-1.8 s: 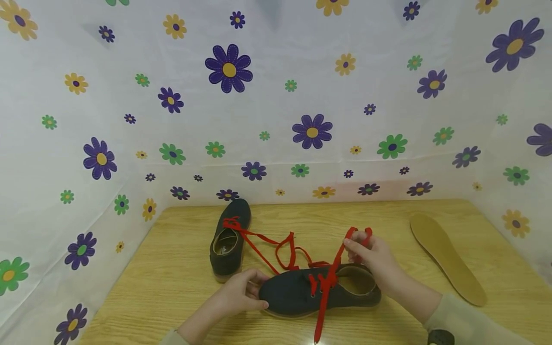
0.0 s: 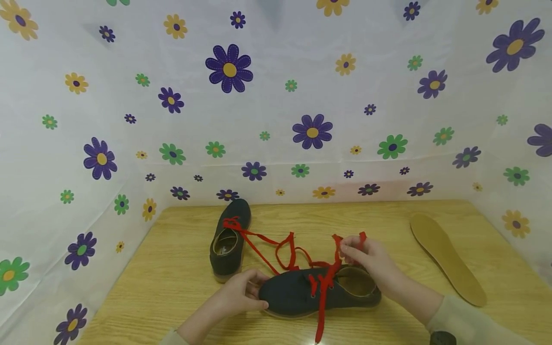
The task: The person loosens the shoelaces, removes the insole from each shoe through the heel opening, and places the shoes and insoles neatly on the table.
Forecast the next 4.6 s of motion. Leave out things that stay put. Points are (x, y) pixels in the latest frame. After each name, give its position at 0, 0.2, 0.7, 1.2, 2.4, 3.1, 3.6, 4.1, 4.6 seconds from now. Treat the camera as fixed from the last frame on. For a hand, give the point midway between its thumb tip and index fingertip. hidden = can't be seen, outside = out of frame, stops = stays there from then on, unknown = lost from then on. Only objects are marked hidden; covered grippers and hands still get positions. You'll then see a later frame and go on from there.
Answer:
right hand: (326, 244) (318, 256) (314, 264) (315, 260) (334, 238) (321, 245) (304, 271) (319, 274) (326, 264)

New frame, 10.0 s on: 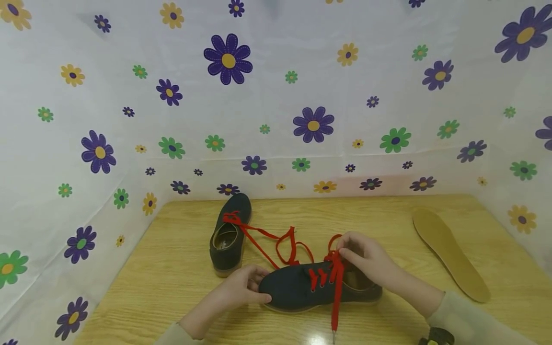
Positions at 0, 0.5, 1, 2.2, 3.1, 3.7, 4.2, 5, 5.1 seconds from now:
right hand: (325, 247) (324, 260) (326, 246) (324, 254) (319, 253) (325, 244) (331, 237) (322, 248) (326, 243)

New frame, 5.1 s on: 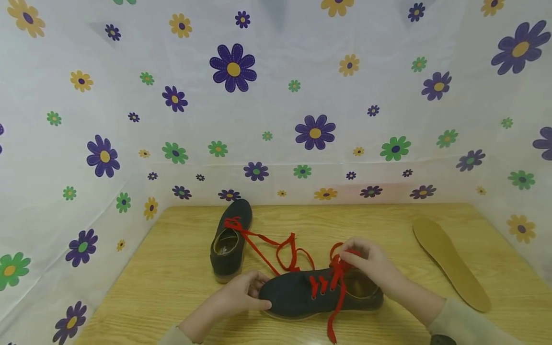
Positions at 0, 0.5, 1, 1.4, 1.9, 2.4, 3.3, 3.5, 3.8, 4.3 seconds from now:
right hand: (327, 249) (339, 240) (320, 260) (323, 252) (343, 233) (332, 238) (327, 249) (334, 240) (346, 228) (328, 236)

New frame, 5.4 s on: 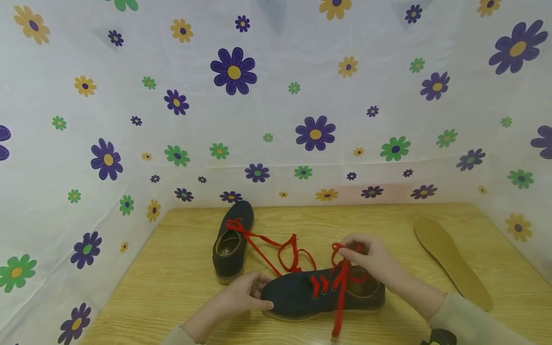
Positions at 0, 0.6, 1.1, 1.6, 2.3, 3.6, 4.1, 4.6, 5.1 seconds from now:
right hand: (326, 245) (336, 232) (325, 256) (327, 254) (339, 231) (328, 249) (335, 232) (346, 215) (359, 195)

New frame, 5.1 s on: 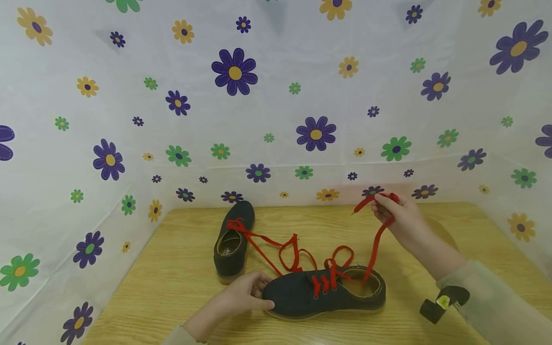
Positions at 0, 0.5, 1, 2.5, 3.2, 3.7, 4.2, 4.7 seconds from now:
right hand: (359, 194) (363, 180) (349, 202) (344, 246) (344, 265) (342, 274) (339, 280) (339, 284)

